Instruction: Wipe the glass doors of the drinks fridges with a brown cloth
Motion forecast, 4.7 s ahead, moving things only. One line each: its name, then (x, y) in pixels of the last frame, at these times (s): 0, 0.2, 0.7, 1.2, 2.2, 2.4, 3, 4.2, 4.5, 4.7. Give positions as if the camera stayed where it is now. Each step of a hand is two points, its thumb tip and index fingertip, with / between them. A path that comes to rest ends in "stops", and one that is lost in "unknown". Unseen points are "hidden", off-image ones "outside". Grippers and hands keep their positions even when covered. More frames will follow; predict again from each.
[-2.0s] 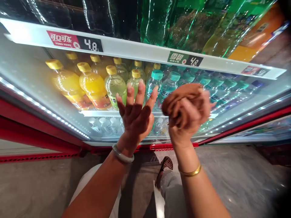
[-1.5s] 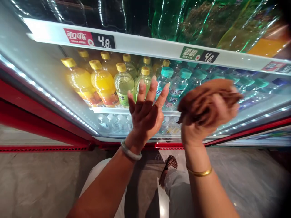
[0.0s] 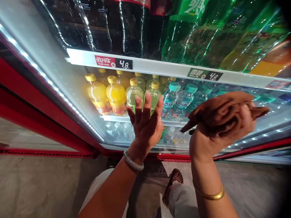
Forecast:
brown cloth: (224, 113) (185, 116) (177, 117) (180, 117) (179, 120) (216, 117) (195, 119) (209, 123) (192, 124) (203, 123)
left hand: (155, 115)/(162, 99) (157, 116)/(161, 100) (157, 117)/(158, 100) (155, 116)/(158, 100) (161, 118)/(160, 103) (162, 118)/(162, 104) (166, 119)/(171, 103) (169, 118)/(185, 105) (170, 119)/(185, 106) (168, 118)/(184, 106)
right hand: (193, 119)/(230, 111) (175, 122)/(186, 115) (172, 123)/(174, 119) (171, 124)/(173, 121) (176, 125)/(178, 122) (198, 121)/(218, 117) (183, 126)/(191, 121) (196, 127)/(210, 123) (183, 131)/(191, 126) (192, 128)/(203, 124)

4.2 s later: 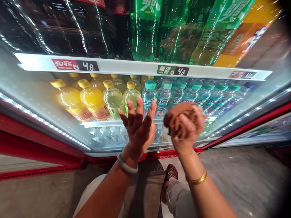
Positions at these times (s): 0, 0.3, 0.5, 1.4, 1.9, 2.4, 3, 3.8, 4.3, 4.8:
brown cloth: (183, 117) (169, 120) (178, 118) (164, 121) (167, 120) (169, 116) (196, 112) (169, 116) (174, 111) (174, 112)
right hand: (174, 123)/(182, 118) (163, 128)/(167, 122) (170, 124)/(176, 119) (161, 127)/(162, 121) (164, 125)/(167, 118) (163, 123)/(166, 116) (177, 119)/(198, 109) (161, 124)/(161, 118) (170, 118)/(174, 111) (169, 120)/(173, 113)

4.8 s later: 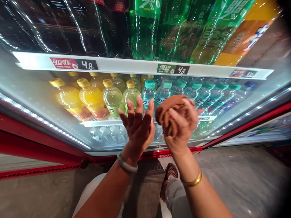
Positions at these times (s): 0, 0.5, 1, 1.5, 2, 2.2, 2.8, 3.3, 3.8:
brown cloth: (175, 111) (192, 111) (200, 111) (206, 110) (214, 111) (210, 115) (199, 115) (211, 117) (212, 114)
left hand: (148, 117)/(153, 103) (155, 119)/(160, 103) (162, 119)/(173, 104) (169, 121)/(180, 105) (176, 123)/(183, 105) (175, 122)/(185, 104) (179, 122)/(183, 103) (177, 122)/(186, 106) (174, 121)/(177, 103)
right hand: (169, 119)/(174, 112) (176, 118)/(184, 111) (190, 117)/(202, 108) (194, 117)/(211, 107) (203, 119)/(221, 107) (202, 121)/(221, 110) (195, 122)/(206, 111) (203, 122)/(220, 111) (202, 123)/(217, 110)

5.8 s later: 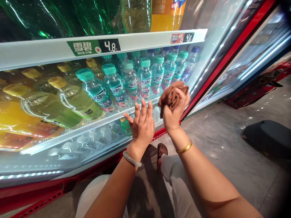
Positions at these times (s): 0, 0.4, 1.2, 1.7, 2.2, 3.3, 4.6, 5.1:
brown cloth: (172, 96) (169, 99) (129, 116) (93, 123) (77, 125) (46, 150) (32, 131) (40, 127)
left hand: (149, 117)/(150, 102) (136, 112)/(128, 96) (107, 128)/(95, 114) (82, 138)/(66, 126) (67, 147)/(15, 150) (49, 155)/outside (28, 140)/outside (34, 142)/outside
right hand: (167, 106)/(174, 91) (163, 106)/(168, 95) (130, 125)/(122, 122) (92, 135)/(78, 134) (77, 138)/(60, 137) (55, 154)/(33, 161) (42, 139)/(13, 146) (52, 136)/(11, 141)

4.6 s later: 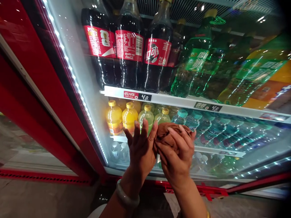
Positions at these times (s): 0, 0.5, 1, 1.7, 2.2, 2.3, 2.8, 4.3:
brown cloth: (171, 138) (176, 138) (186, 115) (167, 32) outside outside hidden hidden
left hand: (151, 137)/(157, 125) (150, 139)/(158, 127) (149, 126)/(157, 105) (133, 80)/(134, 43) (147, 29)/outside (156, 20)/outside unknown
right hand: (168, 144)/(164, 142) (173, 145)/(168, 140) (184, 123)/(179, 111) (158, 53)/(149, 35) (178, 26)/(164, 12) (191, 20)/(174, 8) unknown

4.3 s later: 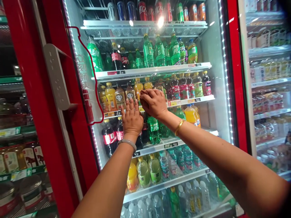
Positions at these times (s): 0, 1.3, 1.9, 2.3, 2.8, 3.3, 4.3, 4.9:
brown cloth: (147, 100) (154, 114) (146, 104) (128, 118) (114, 121) (112, 125) (155, 113) (172, 93)
left hand: (139, 113)/(137, 101) (139, 113)/(137, 101) (131, 117)/(129, 104) (111, 125)/(108, 110) (97, 127)/(91, 112) (94, 135)/(90, 120) (140, 121)/(139, 107) (159, 112)/(161, 100)
right hand: (142, 103)/(140, 98) (149, 116)/(145, 112) (140, 106)/(139, 102) (122, 122)/(118, 118) (108, 126)/(103, 121) (107, 132)/(100, 127) (153, 118)/(145, 114) (169, 94)/(166, 88)

